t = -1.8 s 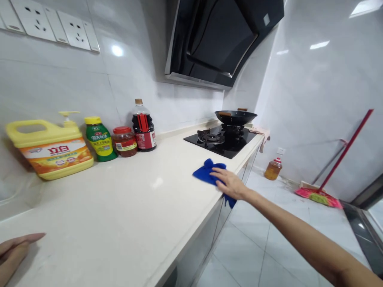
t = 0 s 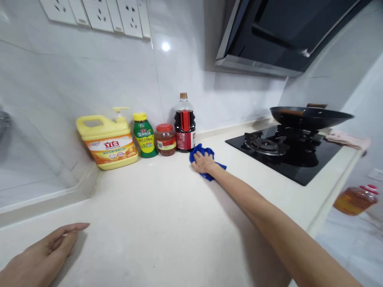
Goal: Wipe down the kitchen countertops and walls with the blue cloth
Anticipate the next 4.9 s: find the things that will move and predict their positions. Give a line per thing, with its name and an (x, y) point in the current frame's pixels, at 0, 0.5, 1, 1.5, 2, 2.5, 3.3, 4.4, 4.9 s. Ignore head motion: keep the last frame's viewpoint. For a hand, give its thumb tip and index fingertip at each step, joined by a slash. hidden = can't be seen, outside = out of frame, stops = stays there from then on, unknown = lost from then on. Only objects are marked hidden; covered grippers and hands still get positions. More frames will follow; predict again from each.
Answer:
blue cloth: (205, 163) (141, 243) outside (259, 195) (206, 179) (121, 250) (181, 217) (216, 178) (217, 186)
right hand: (191, 163)/(194, 155) (119, 280)/(115, 240) outside/(189, 281) (246, 189)/(242, 178) (191, 176)/(196, 171) (92, 284)/(93, 243) (174, 229)/(166, 210) (205, 177)/(206, 169) (206, 185)/(205, 173)

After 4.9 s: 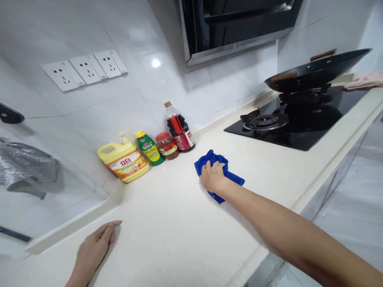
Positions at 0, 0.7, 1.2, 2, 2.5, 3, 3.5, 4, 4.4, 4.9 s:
blue cloth: (216, 174) (201, 181) (193, 186) (198, 254) outside (113, 235) (162, 196) (210, 201) outside outside
left hand: (112, 222)/(117, 223) (112, 222)/(116, 223) (114, 226)/(120, 224) (114, 257)/(126, 241) outside/(65, 282) outside/(68, 276) outside/(66, 283) outside/(61, 285) outside/(67, 280) outside/(67, 281)
right hand: (204, 175)/(204, 165) (192, 194)/(186, 183) (184, 191)/(181, 183) (183, 267)/(178, 233) outside (93, 249)/(98, 236) (151, 202)/(153, 193) (195, 202)/(195, 188) outside/(148, 275) outside

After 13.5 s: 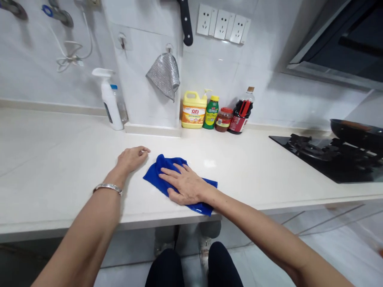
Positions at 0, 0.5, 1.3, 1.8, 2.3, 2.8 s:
blue cloth: (178, 183) (167, 188) (133, 151) (150, 144) (197, 145) (244, 166)
left hand: (145, 153)/(148, 152) (147, 150)/(147, 152) (113, 137)/(120, 138) (117, 140)/(125, 141) (117, 145)/(124, 147) (125, 145)/(130, 147)
right hand: (168, 193)/(159, 177) (159, 200)/(145, 186) (121, 158)/(115, 152) (142, 147)/(138, 141) (191, 146)/(188, 140) (234, 160)/(233, 153)

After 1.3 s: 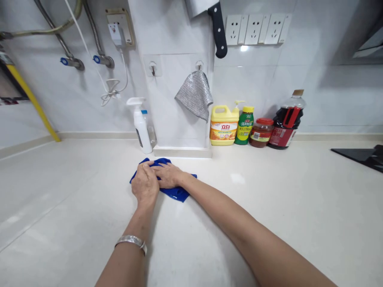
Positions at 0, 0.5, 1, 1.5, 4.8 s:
blue cloth: (165, 179) (181, 168) (238, 170) (321, 204) outside
left hand: (145, 166)/(151, 164) (149, 168)/(156, 167) (149, 172)/(155, 172) (157, 173)/(161, 173) unknown
right hand: (153, 185)/(146, 178) (173, 171)/(168, 164) (228, 168)/(221, 160) (295, 190)/(288, 178) (334, 208)/(331, 192)

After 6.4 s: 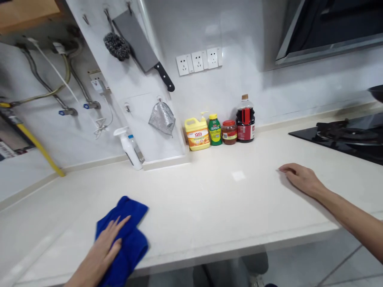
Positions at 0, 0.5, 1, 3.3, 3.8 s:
blue cloth: (121, 237) (135, 206) (144, 185) hidden (177, 207)

